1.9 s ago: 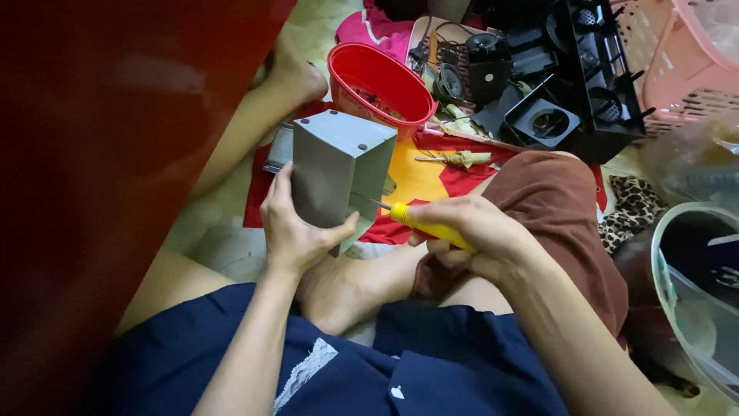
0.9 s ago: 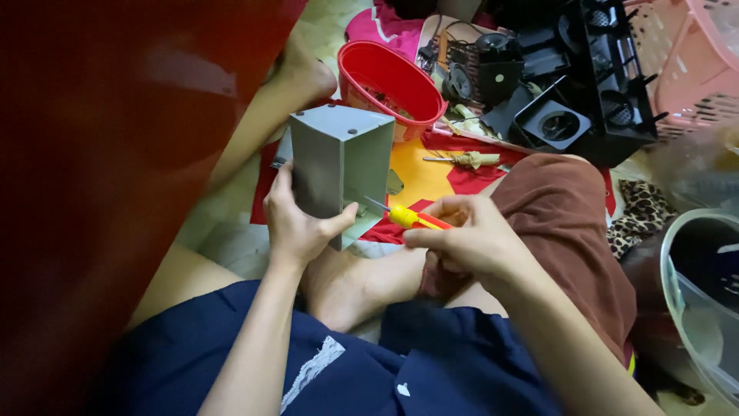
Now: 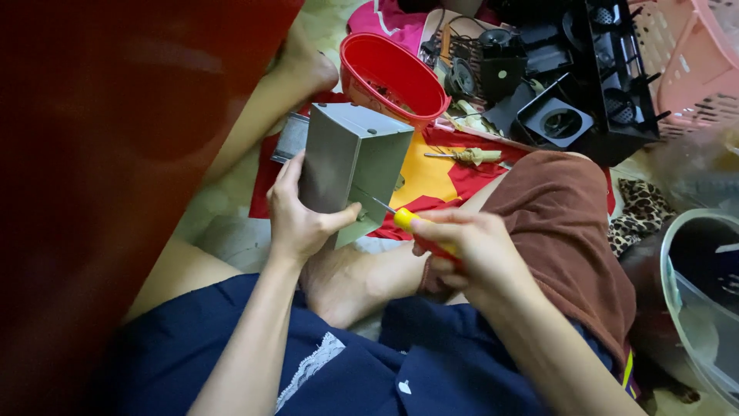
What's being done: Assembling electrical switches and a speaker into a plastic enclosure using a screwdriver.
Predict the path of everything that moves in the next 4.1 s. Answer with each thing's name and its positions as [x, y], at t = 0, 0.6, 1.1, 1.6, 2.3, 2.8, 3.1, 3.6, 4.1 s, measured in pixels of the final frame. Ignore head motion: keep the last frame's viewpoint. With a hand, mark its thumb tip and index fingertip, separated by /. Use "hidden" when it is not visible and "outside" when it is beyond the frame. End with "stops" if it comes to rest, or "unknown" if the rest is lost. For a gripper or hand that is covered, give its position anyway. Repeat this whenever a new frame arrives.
grey plastic speaker enclosure: [353, 168] [340, 165] [338, 163] [354, 162] [318, 153] [324, 158] [329, 161] [343, 164] [341, 168]
yellow and red screwdriver: [413, 224] [408, 205] [397, 213] [407, 229] [397, 218] [401, 218] [398, 225] [443, 234] [489, 219]
left hand: [361, 207]/[323, 151] [359, 201]/[312, 155] [350, 199]/[303, 150] [374, 179]/[317, 150] [335, 177]/[281, 144] [345, 189]/[291, 152] [345, 192]/[291, 152] [355, 191]/[314, 162] [310, 164]/[333, 148]
right hand: [418, 220]/[417, 219] [409, 218]/[402, 189] [407, 208]/[415, 214] [398, 243]/[401, 212] [390, 230]/[396, 210] [400, 240]/[404, 219] [393, 234]/[409, 228] [441, 209]/[441, 235] [507, 209]/[489, 218]

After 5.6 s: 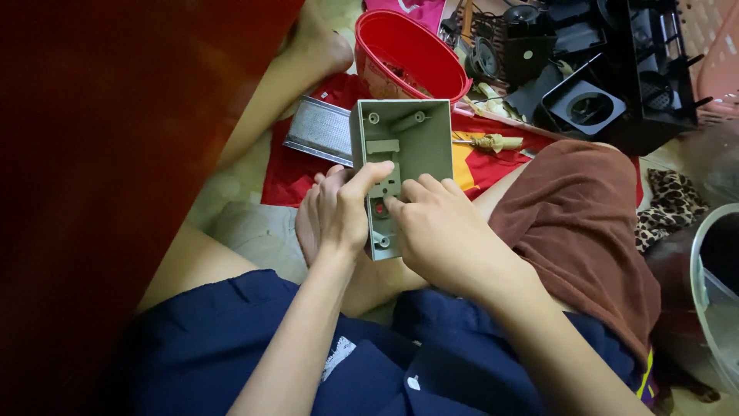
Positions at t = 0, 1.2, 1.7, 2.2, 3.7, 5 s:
grey plastic speaker enclosure: [401, 162] [469, 139] [457, 205] [429, 200] [424, 204] [430, 197]
left hand: [389, 163]/[377, 190] [391, 125]/[369, 151] [438, 190]/[399, 172] [407, 197]/[372, 177] [420, 204]/[331, 170] [379, 195]/[375, 184]
right hand: [405, 223]/[405, 224] [549, 140]/[517, 144] [507, 159]/[480, 177] [428, 212]/[456, 159] [423, 217]/[458, 169] [444, 192]/[480, 135]

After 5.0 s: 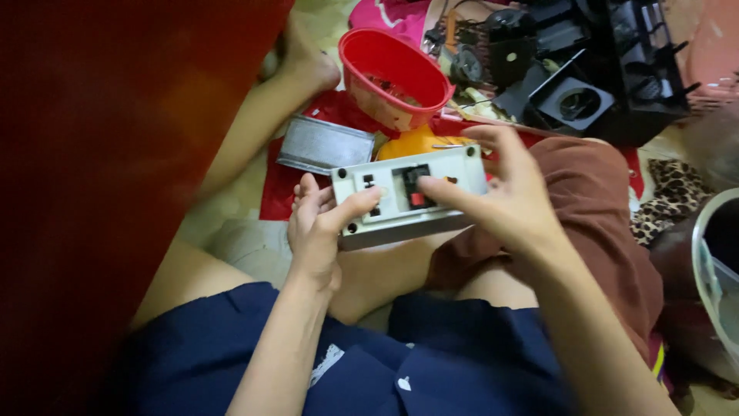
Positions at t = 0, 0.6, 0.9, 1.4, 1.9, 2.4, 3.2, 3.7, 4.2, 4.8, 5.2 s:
grey plastic speaker enclosure: [410, 196] [436, 183] [448, 172] [442, 159] [416, 184] [421, 166] [422, 182] stops
speaker front panel with mesh grille: [326, 147] [326, 147] [351, 158] [348, 154] [326, 158] [321, 143] [351, 196] [308, 204] [419, 258] [407, 285] [404, 290]
left hand: [367, 198]/[367, 187] [331, 151]/[341, 157] [328, 194]/[346, 131] [329, 194]/[332, 127] [304, 186]/[319, 133] [309, 182]/[302, 128] [296, 143]/[365, 106] [232, 150]/[319, 106] [445, 275]/[388, 202] [424, 322]/[394, 262] [421, 330]/[384, 275]
right hand: [429, 191]/[463, 133] [444, 232]/[467, 154] [445, 203]/[479, 146] [484, 146]/[464, 167] [438, 146]/[442, 165] [472, 142]/[479, 152] [497, 187]/[499, 178] [502, 186]/[502, 177] [474, 265]/[458, 156] [435, 343]/[418, 260] [440, 355]/[415, 266]

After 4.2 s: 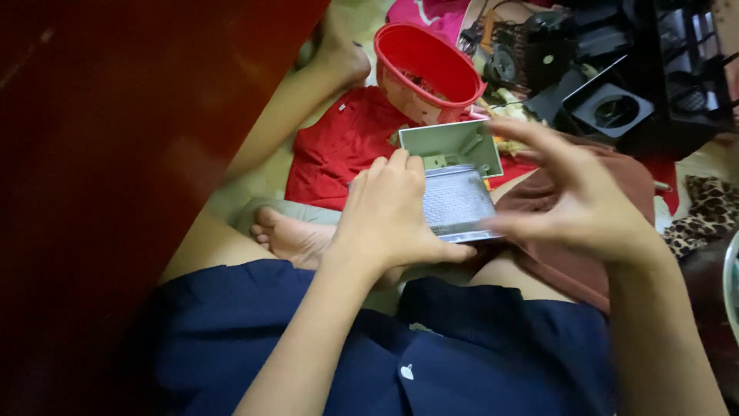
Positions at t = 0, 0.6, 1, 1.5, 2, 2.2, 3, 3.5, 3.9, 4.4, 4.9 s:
grey plastic speaker enclosure: [450, 147] [450, 147] [450, 147] [450, 147] [450, 147] [450, 147] [450, 147] [450, 147] [420, 151] [412, 174] [403, 189]
yellow and red screwdriver: [382, 182] [382, 182] [382, 182] [382, 182] [382, 182] [382, 182] [379, 184] [337, 161] [346, 170] stops
speaker front panel with mesh grille: [445, 205] [441, 242] [438, 251] [455, 246] [477, 215] [470, 210] [445, 146] [443, 150] [443, 153] [434, 162] [422, 166]
left hand: [463, 248]/[412, 177] [441, 287]/[415, 235] [438, 294]/[405, 247] [405, 218]/[382, 168] [445, 239]/[440, 166] [447, 195]/[443, 166] [381, 207]/[365, 194] [343, 179]/[327, 185] [427, 208]/[387, 143] [415, 212]/[397, 152] [407, 214]/[389, 157]
right hand: [493, 235]/[483, 131] [450, 312]/[437, 236] [454, 322]/[434, 243] [486, 291]/[474, 254] [558, 237]/[499, 208] [554, 203]/[433, 218] [447, 202]/[436, 108] [441, 203]/[431, 123] [448, 204]/[434, 122] [444, 203]/[427, 134] [430, 207]/[415, 139]

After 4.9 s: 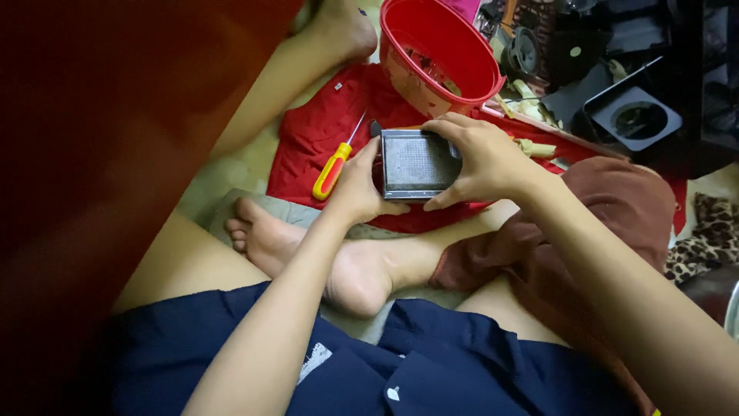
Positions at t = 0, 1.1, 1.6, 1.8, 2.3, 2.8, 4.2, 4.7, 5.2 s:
grey plastic speaker enclosure: [404, 194] [415, 195] [390, 176] stops
speaker front panel with mesh grille: [430, 163] [426, 165] [445, 163] [447, 161] [447, 161] [448, 163] [473, 161] stops
metal tool with cloth-wrapped handle: [532, 148] [532, 148] hidden hidden hidden hidden [561, 124] [542, 136] [528, 136]
left hand: [407, 212]/[392, 145] [412, 222]/[390, 134] [405, 204]/[415, 134] [405, 202]/[416, 134] [409, 210]/[418, 135] [410, 209]/[419, 129] [467, 182]/[463, 123] [459, 183]/[460, 128] [458, 183]/[460, 127]
right hand: [433, 212]/[425, 129] [397, 143]/[415, 82] [508, 205]/[487, 125] [506, 205]/[495, 123] [512, 208]/[498, 127] [511, 207]/[499, 127] [524, 112]/[558, 109] [509, 127]/[541, 122] [499, 131]/[529, 121]

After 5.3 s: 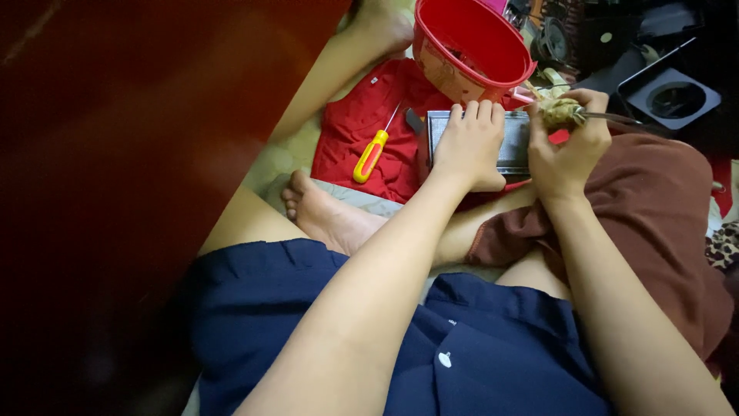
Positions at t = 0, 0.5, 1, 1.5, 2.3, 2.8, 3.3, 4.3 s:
metal tool with cloth-wrapped handle: [562, 113] [556, 114] [613, 145] [574, 146] [571, 146] [564, 147] [553, 152] [527, 101]
left hand: [488, 166]/[489, 112] [488, 167]/[490, 108] [488, 170]/[487, 112] [489, 169]/[487, 111] [487, 168]/[486, 109] [487, 170]/[485, 108] [486, 168]/[485, 108] [461, 193]/[415, 138]
right hand: [534, 104]/[564, 97] [523, 110]/[549, 99] [579, 130]/[607, 136] [545, 138]/[568, 132] [542, 139]/[566, 133] [534, 144]/[561, 130] [527, 147]/[548, 137] [482, 113]/[501, 100]

